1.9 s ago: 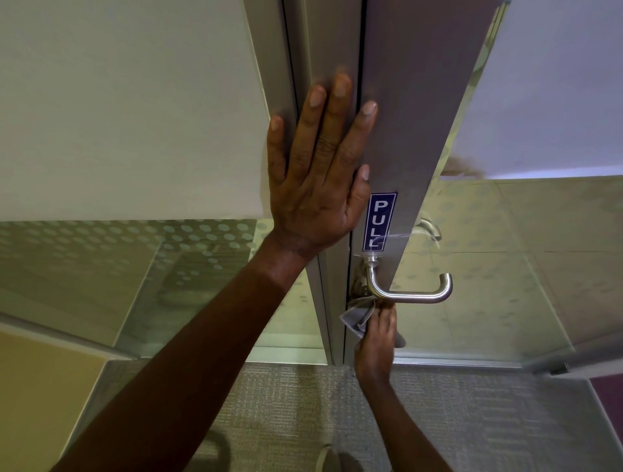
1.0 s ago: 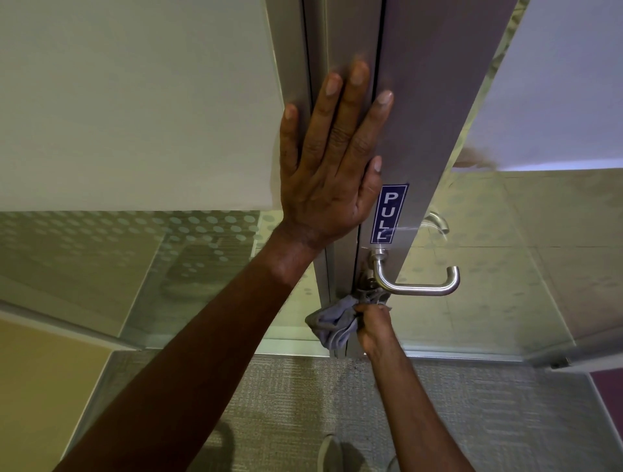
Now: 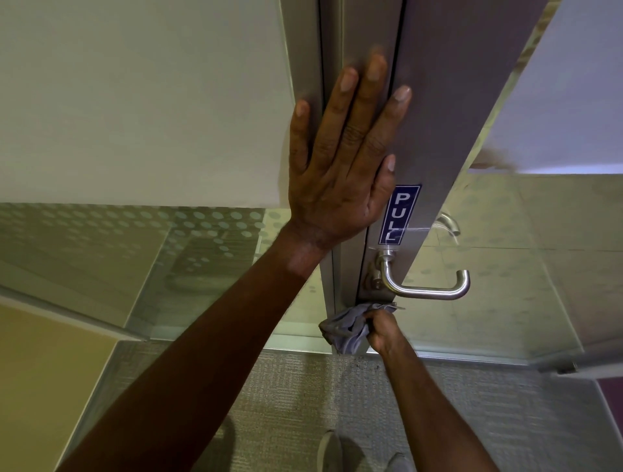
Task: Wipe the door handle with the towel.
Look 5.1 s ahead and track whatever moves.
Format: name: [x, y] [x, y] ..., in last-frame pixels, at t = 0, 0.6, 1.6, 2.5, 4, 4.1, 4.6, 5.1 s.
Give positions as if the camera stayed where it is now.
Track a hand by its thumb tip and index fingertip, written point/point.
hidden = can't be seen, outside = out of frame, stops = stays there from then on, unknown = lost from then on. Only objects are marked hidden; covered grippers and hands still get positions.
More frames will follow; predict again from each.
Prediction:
gray towel: [349, 327] [338, 324] [358, 295] [363, 273] [381, 294] [373, 294] [364, 299] [346, 313]
right hand: [367, 325]/[361, 314] [354, 314]/[355, 302] [353, 292]/[360, 278] [350, 296]/[377, 249] [371, 312]/[372, 298] [370, 319]/[371, 295] [372, 325]/[378, 286] [372, 307]/[363, 294]

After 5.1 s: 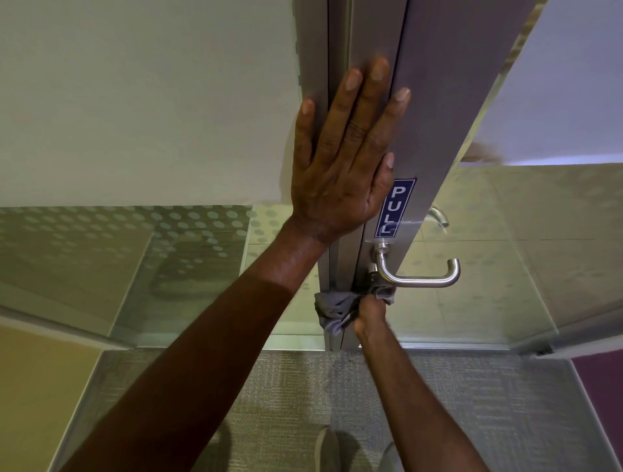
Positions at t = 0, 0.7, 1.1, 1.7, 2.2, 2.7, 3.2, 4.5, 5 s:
gray towel: [342, 307] [348, 301] [382, 364] [381, 273] [404, 293] [491, 289] [481, 333] [425, 350] [432, 407]
left hand: [375, 143]/[374, 90] [376, 143]/[376, 89] [376, 142]/[376, 86] [375, 141]/[373, 85] [373, 141]/[372, 84] [374, 141]/[375, 85] [392, 184]/[391, 126] [398, 315]/[387, 299] [402, 365]/[394, 333]
right hand: [367, 299]/[358, 288] [366, 304]/[359, 286] [391, 331]/[380, 311] [381, 305]/[375, 258] [409, 313]/[392, 297] [497, 323]/[486, 292] [491, 332]/[467, 299] [451, 354]/[490, 306] [461, 432]/[473, 349]

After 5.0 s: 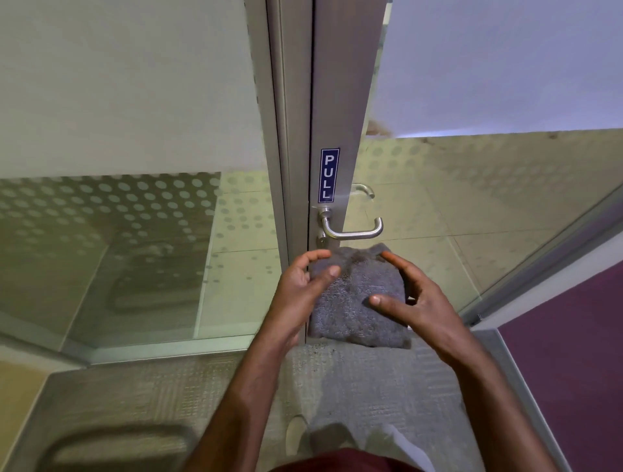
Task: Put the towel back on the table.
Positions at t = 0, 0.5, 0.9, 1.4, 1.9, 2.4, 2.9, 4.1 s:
gray towel: [357, 296] [434, 379] outside outside hidden hidden outside outside
left hand: [336, 273]/[331, 254] [404, 370]/[403, 353] outside outside unknown
right hand: [373, 300]/[381, 254] [458, 391]/[455, 360] outside/[465, 466] outside unknown

